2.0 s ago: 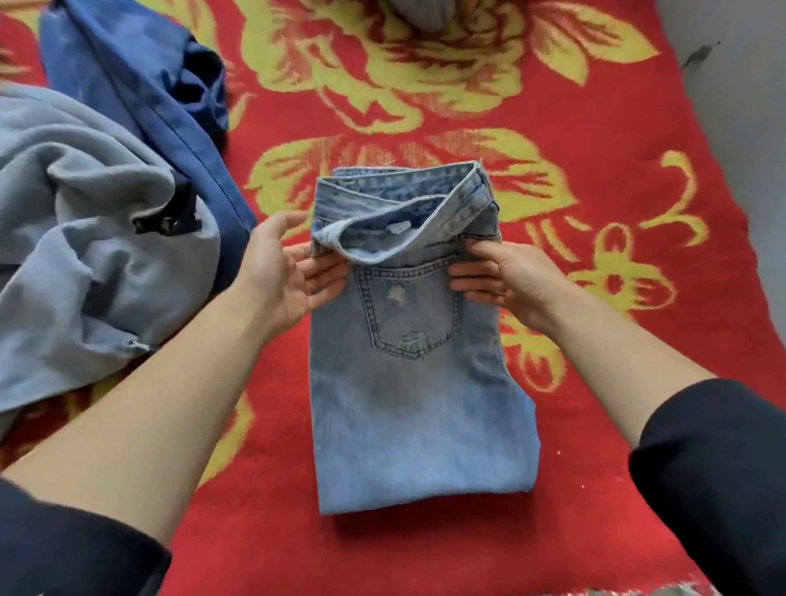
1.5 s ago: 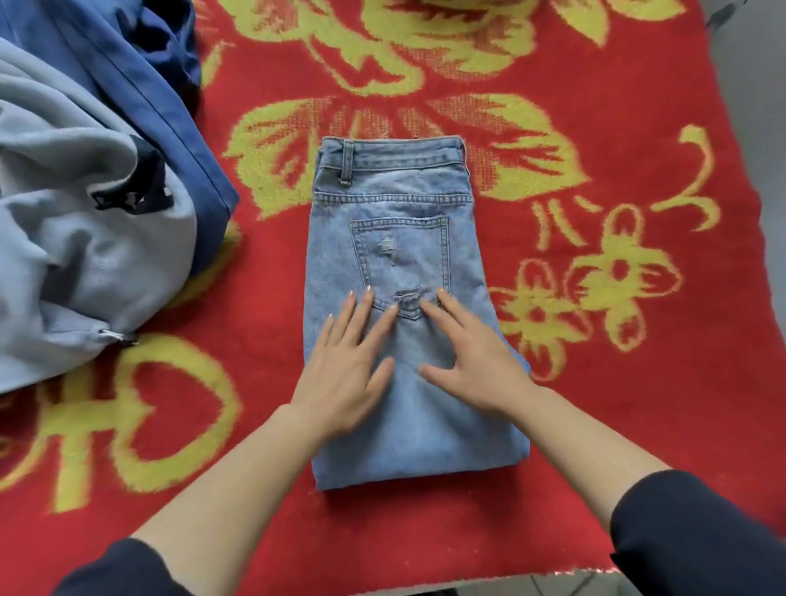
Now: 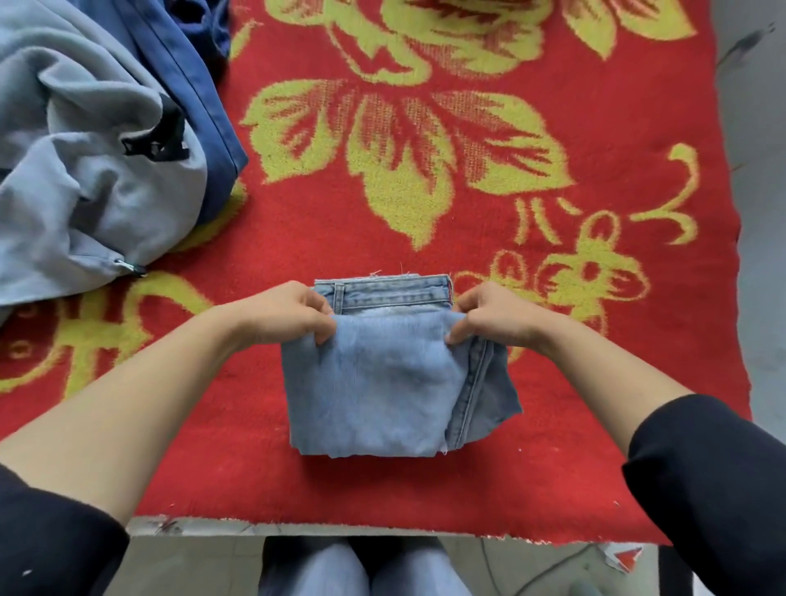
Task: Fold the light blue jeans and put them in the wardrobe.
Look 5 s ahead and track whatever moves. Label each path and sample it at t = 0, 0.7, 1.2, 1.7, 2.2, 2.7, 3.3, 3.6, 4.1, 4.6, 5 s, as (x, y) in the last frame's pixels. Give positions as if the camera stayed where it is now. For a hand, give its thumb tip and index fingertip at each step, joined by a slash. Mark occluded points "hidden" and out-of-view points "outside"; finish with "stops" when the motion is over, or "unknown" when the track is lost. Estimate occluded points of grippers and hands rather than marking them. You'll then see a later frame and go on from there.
light blue jeans: (393, 375) (379, 358) (373, 417) outside outside hidden hidden outside outside outside outside
left hand: (326, 335)/(323, 342) (358, 289)/(357, 266) (350, 364)/(348, 336) (292, 547)/(272, 526) outside unknown
right hand: (448, 341)/(460, 338) (407, 313)/(402, 264) (421, 354)/(409, 339) (388, 493)/(346, 465) outside outside unknown

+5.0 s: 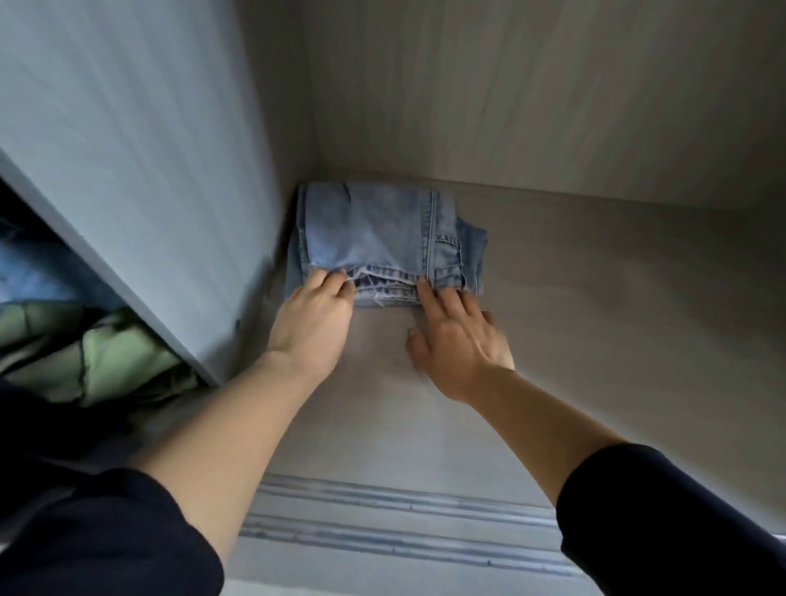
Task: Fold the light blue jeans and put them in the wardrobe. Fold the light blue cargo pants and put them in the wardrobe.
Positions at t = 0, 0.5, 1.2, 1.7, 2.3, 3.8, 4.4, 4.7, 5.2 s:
light blue jeans: (383, 240) (381, 201) (395, 95) (395, 95) hidden hidden hidden hidden hidden
left hand: (339, 301)/(348, 272) (369, 267)/(348, 226) (500, 383)/(463, 326) unknown
right hand: (412, 322)/(425, 268) (391, 290)/(413, 250) (686, 471)/(668, 329) unknown

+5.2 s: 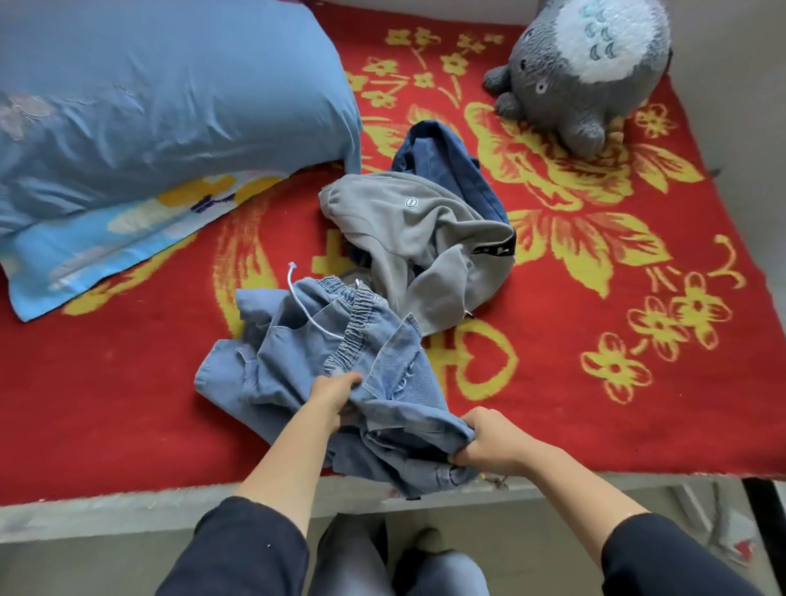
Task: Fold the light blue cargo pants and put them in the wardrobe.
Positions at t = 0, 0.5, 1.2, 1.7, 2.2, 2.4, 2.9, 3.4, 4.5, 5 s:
light blue cargo pants: (344, 381) (354, 389) (351, 397) (338, 439) (574, 429) outside hidden outside outside (720, 369)
left hand: (366, 377)/(358, 385) (461, 451)/(477, 438) (407, 470)/(431, 457) (307, 452)/(368, 416) (708, 433)/(673, 382) outside unknown
right hand: (462, 460)/(474, 452) (422, 364)/(453, 375) (431, 386)/(432, 377) (421, 352)/(426, 361) outside/(779, 272) outside unknown

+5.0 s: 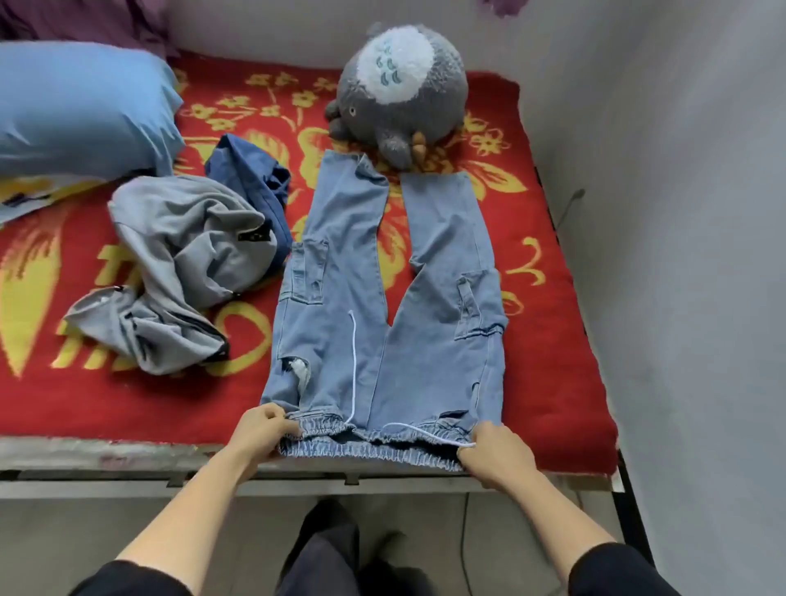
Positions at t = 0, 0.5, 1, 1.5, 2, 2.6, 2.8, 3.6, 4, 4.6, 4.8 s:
light blue cargo pants: (391, 332) (385, 343) (384, 352) (389, 345) (392, 343) (340, 324) (330, 321) (351, 298) (353, 280) (343, 272) (339, 278)
left hand: (297, 441)/(276, 430) (295, 484)/(295, 471) (280, 507)/(288, 494) (429, 460)/(429, 452) (455, 447)/(434, 433) (289, 450)/(286, 441) (274, 451)/(275, 448) (337, 290)/(331, 263) (327, 259)/(333, 261) (300, 265)/(310, 274) (304, 268)/(307, 271)
right hand: (469, 451)/(472, 451) (442, 497)/(437, 467) (441, 523)/(440, 511) (476, 400)/(488, 396) (442, 380)/(445, 375) (292, 346)/(301, 351) (299, 382)/(300, 376) (401, 248)/(404, 256) (407, 215)/(422, 215) (327, 222)/(333, 209) (336, 244)/(341, 229)

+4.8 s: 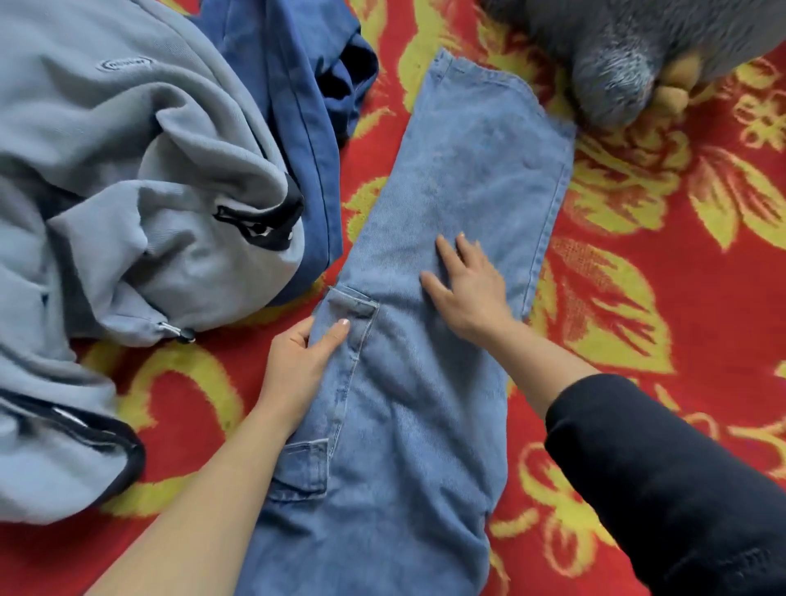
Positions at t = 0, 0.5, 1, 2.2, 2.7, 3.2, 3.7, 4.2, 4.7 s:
light blue cargo pants: (411, 356) (397, 443) (379, 489) outside outside (414, 495) (406, 472) (403, 459) (425, 504)
left hand: (347, 323)/(351, 329) (308, 527)/(274, 435) outside outside (340, 479)/(367, 504) (394, 294)/(397, 279) (369, 556)/(380, 485) outside outside
right hand: (424, 269)/(441, 234) (414, 541)/(470, 484) outside outside (570, 526)/(550, 526) (515, 369)/(533, 346) outside/(443, 533) outside outside

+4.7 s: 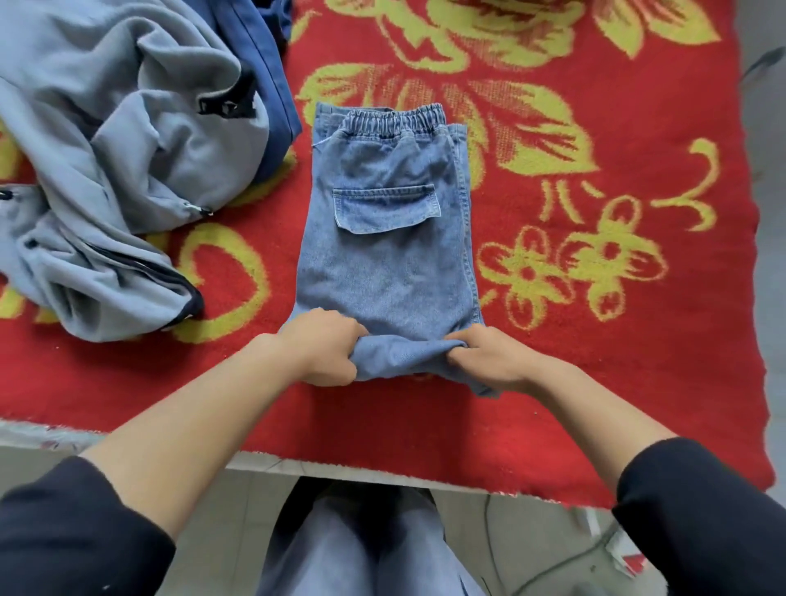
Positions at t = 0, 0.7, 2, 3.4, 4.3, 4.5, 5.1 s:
light blue cargo pants: (388, 258) (400, 357) (399, 354) outside outside outside outside
left hand: (340, 361)/(355, 354) (326, 366)/(347, 365) (383, 329)/(360, 298) outside outside outside outside
right hand: (461, 357)/(453, 372) (468, 338)/(475, 328) (419, 318)/(418, 301) outside outside outside outside

